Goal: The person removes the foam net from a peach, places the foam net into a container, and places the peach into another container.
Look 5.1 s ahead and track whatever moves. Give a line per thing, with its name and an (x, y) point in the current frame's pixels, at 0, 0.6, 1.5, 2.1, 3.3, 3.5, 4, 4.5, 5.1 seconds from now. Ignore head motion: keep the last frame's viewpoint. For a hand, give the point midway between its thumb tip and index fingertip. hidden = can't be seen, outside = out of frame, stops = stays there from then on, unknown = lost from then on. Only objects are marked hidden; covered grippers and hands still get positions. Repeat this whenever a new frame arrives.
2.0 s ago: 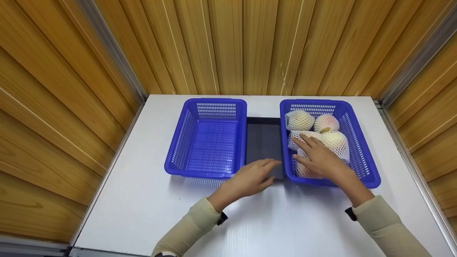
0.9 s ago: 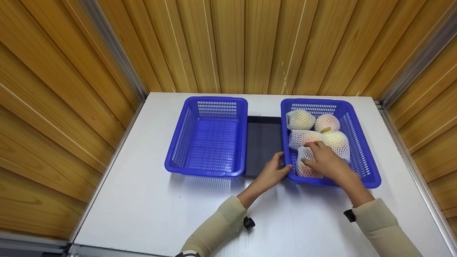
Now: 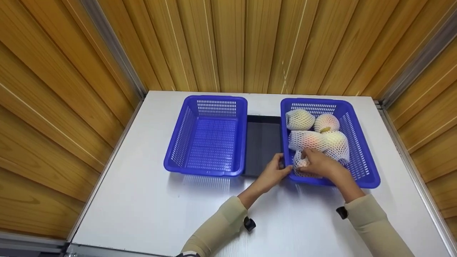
red-yellow peach: (304, 166) (304, 165) (301, 163) (299, 159) (297, 158) (297, 157) (302, 153) (310, 150) (310, 155)
white foam net: (302, 163) (302, 163) (299, 161) (297, 157) (296, 157) (296, 156) (301, 151) (309, 147) (309, 151)
right hand: (303, 165) (305, 168) (301, 167) (298, 162) (296, 162) (296, 161) (303, 155) (310, 150) (310, 155)

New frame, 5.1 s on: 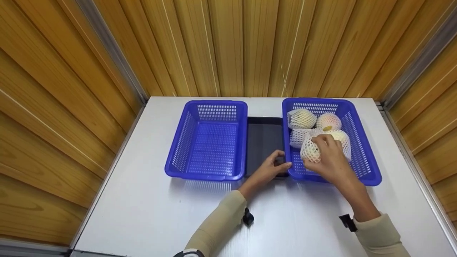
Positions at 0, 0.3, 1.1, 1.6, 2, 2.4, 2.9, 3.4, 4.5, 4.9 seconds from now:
red-yellow peach: (311, 152) (308, 155) (299, 169) (301, 175) (291, 178) (281, 183) (266, 186) (258, 188) (262, 195) (262, 195)
white foam net: (311, 148) (307, 151) (299, 164) (300, 169) (290, 173) (280, 178) (264, 181) (257, 183) (260, 195) (260, 195)
left hand: (294, 163) (295, 162) (294, 161) (285, 172) (266, 193) (246, 195) (243, 187) (245, 186) (240, 187) (241, 188)
right hand: (312, 153) (308, 155) (299, 170) (300, 176) (290, 180) (279, 185) (264, 190) (257, 192) (252, 195) (257, 196)

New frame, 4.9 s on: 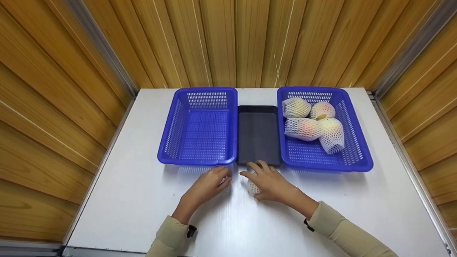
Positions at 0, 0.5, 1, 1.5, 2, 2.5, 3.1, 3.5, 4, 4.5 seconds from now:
red-yellow peach: (256, 186) (256, 185) (258, 182) (258, 181) (259, 176) (266, 164) (271, 149) (270, 146) stops
white foam net: (254, 186) (254, 185) (257, 182) (257, 180) (258, 176) (264, 165) (267, 150) stops
left hand: (235, 180) (236, 178) (237, 179) (238, 179) (243, 179) (249, 170) (253, 153) (257, 148) (261, 150) (265, 150)
right hand: (251, 187) (255, 189) (256, 184) (257, 183) (257, 179) (262, 167) (267, 146) (267, 142) stops

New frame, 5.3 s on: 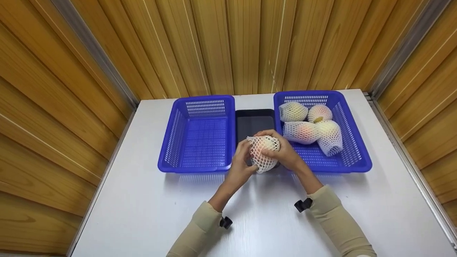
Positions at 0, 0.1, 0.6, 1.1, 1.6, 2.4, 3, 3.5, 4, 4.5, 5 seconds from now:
red-yellow peach: (265, 151) (264, 150) (263, 151) (261, 152) (258, 155) (254, 155) (251, 152) (249, 153) (249, 153) (235, 147) (223, 144)
white foam net: (264, 153) (263, 152) (262, 153) (261, 154) (259, 156) (259, 156) (258, 154) (255, 155) (256, 155) (262, 147) (267, 141)
left hand: (260, 156) (260, 156) (260, 157) (258, 158) (258, 161) (254, 160) (249, 158) (248, 159) (250, 159) (242, 151) (229, 149)
right hand: (264, 146) (264, 146) (263, 147) (262, 149) (261, 151) (262, 153) (265, 149) (262, 151) (261, 151) (269, 144) (276, 139)

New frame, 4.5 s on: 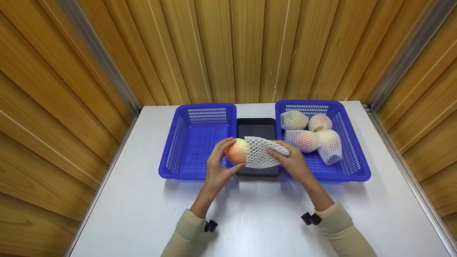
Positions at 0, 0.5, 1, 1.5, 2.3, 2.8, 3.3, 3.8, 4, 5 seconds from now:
red-yellow peach: (237, 151) (224, 149) (218, 149) (214, 150) (214, 149) (210, 150) (209, 159) (209, 160) (212, 161) (211, 156)
white foam net: (264, 153) (268, 148) (269, 145) (269, 146) (253, 146) (250, 136) (249, 152) (249, 151) (248, 154) (248, 155)
left hand: (244, 156) (231, 153) (225, 153) (222, 154) (221, 153) (215, 154) (216, 163) (217, 163) (219, 163) (229, 155)
right hand: (271, 150) (277, 145) (281, 143) (281, 143) (263, 151) (258, 141) (246, 165) (244, 166) (246, 160) (316, 138)

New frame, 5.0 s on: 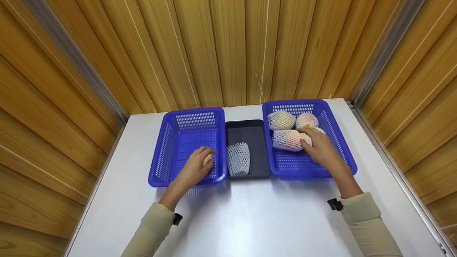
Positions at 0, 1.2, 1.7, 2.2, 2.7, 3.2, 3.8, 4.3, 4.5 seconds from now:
pale peach in white foam net: (316, 140) (316, 140) (316, 140) (316, 140) (316, 140) (317, 145) (315, 149) stops
left hand: (219, 159) (255, 169) (267, 168) (275, 159) stops
right hand: (303, 137) (320, 130) (319, 126) (319, 126) (316, 132) (316, 136) (314, 139) (314, 147) (314, 149)

